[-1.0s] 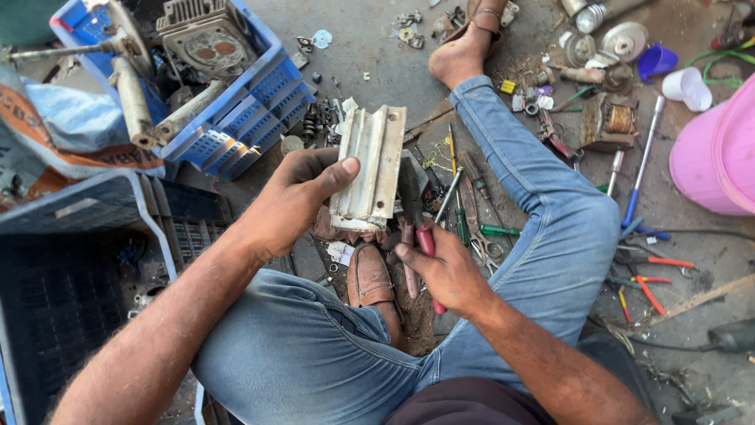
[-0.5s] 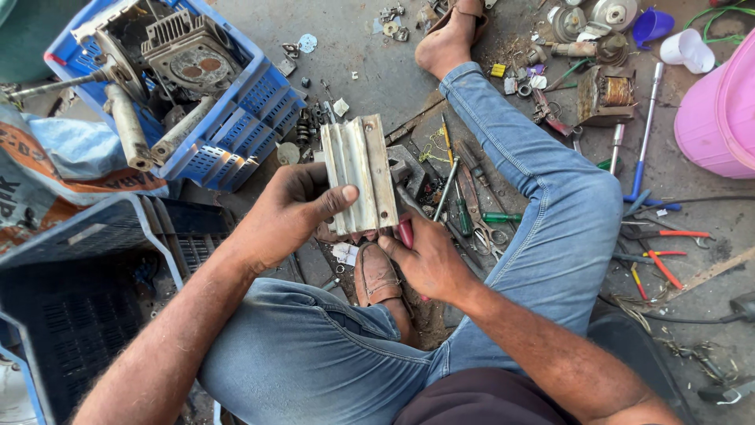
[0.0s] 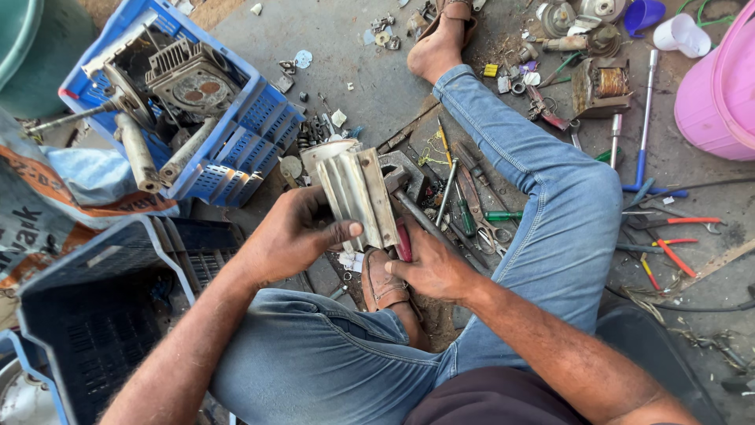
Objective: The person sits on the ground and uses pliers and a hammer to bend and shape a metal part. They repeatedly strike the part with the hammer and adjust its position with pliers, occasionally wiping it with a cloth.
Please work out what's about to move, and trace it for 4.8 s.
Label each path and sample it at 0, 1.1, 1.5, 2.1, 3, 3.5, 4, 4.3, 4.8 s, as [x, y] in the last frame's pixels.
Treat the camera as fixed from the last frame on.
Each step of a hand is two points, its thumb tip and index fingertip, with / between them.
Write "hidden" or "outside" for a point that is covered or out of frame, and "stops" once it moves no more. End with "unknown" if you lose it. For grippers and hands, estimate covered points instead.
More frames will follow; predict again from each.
finned curved aluminium housing: [352, 196] [337, 177] [331, 180] [349, 169] [296, 170] [315, 189] [348, 151] [332, 164] [319, 184]
red-handled pliers: [401, 234] [393, 180] [408, 173] [403, 206] [399, 196] [408, 198] [423, 204] [409, 210] [419, 158]
left hand: [359, 230]/[360, 215] [315, 174]/[329, 163] [292, 156]/[315, 153] [360, 248]/[283, 113] [218, 156]/[291, 144] [237, 152]/[319, 159] [349, 239]/[238, 108] [362, 219]/[262, 100] [260, 176]/[321, 166]
right hand: [389, 267]/[390, 202] [398, 190]/[402, 180] [424, 176]/[427, 158] [386, 235]/[394, 232] [408, 199]/[411, 185] [420, 194]/[417, 175] [401, 233]/[415, 229] [395, 243]/[392, 224] [426, 154]/[438, 134]

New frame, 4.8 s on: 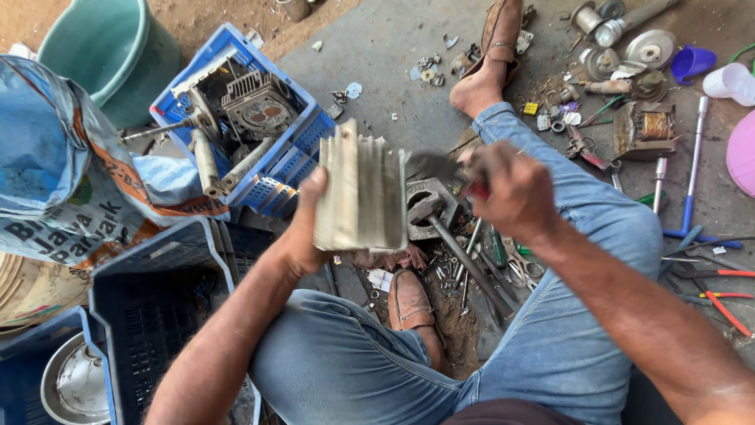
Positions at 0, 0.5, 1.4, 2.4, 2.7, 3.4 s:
finned curved aluminium housing: [361, 192] [359, 200] [380, 219] [369, 203] [356, 208] [371, 234]
red-handled pliers: [457, 176] [460, 216] [442, 234] [419, 225] [426, 205] [478, 236]
left hand: [311, 179]/[363, 177] [308, 184]/[370, 183] [358, 228]/[353, 178] [374, 234]/[340, 165] [322, 182]/[365, 195] [376, 252]/[340, 206]
right hand: [463, 172]/[477, 154] [441, 247]/[456, 243] [430, 262]/[442, 257] [412, 242]/[418, 224] [435, 214]/[439, 195] [475, 254]/[495, 239]

